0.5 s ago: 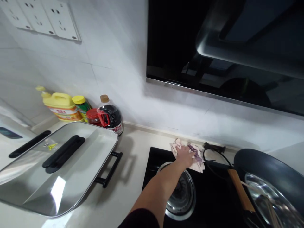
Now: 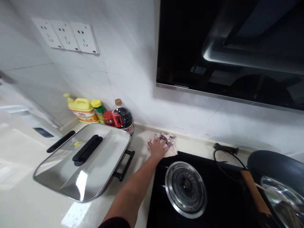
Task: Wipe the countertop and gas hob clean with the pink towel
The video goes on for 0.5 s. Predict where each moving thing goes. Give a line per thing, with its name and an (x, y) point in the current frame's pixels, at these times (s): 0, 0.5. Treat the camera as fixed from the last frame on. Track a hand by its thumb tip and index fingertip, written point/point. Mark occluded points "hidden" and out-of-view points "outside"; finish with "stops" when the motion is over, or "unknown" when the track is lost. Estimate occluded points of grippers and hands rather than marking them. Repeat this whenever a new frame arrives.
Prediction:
pink towel with purple print: (164, 143) (150, 138)
left hand: (167, 148)/(165, 142) (156, 139)/(154, 135)

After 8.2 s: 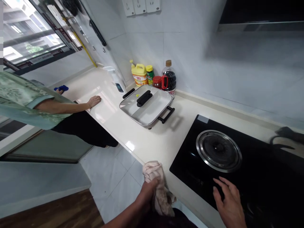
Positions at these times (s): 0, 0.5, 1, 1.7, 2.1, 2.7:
pink towel with purple print: hidden (165, 155) (169, 157) (184, 124) (146, 146) (180, 144)
right hand: (215, 189)/(213, 181) (211, 192)/(206, 187) (160, 171)/(161, 157) (171, 122)/(178, 117) (131, 153)/(134, 143) (177, 144)/(183, 140)

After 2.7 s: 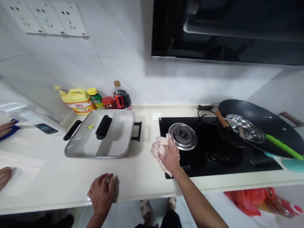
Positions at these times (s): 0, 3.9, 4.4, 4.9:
pink towel with purple print: (162, 152) (239, 167) (231, 151) (209, 135)
right hand: (161, 154)/(163, 147) (239, 166)/(245, 162) (228, 146)/(223, 144) (207, 135)/(206, 130)

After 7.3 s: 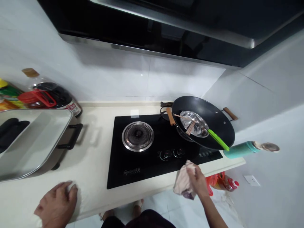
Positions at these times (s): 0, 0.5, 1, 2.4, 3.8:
pink towel with purple print: (185, 181) (184, 163) (184, 178) (173, 170) (171, 170)
right hand: (189, 169)/(189, 164) (182, 147)/(185, 147) (186, 162)/(187, 163) (171, 153)/(172, 151) (170, 154)/(170, 150)

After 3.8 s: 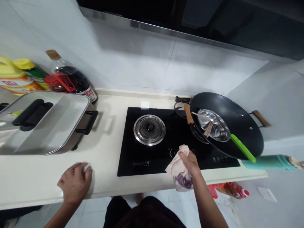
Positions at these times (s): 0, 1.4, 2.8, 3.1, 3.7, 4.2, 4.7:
pink towel with purple print: (180, 168) (165, 147) (186, 139) (192, 142) (178, 172) (158, 160) (170, 135)
right hand: (181, 152)/(181, 148) (167, 131)/(169, 126) (192, 145)/(188, 137) (197, 148)/(195, 141) (180, 178)/(182, 167) (157, 160)/(161, 149) (171, 132)/(171, 126)

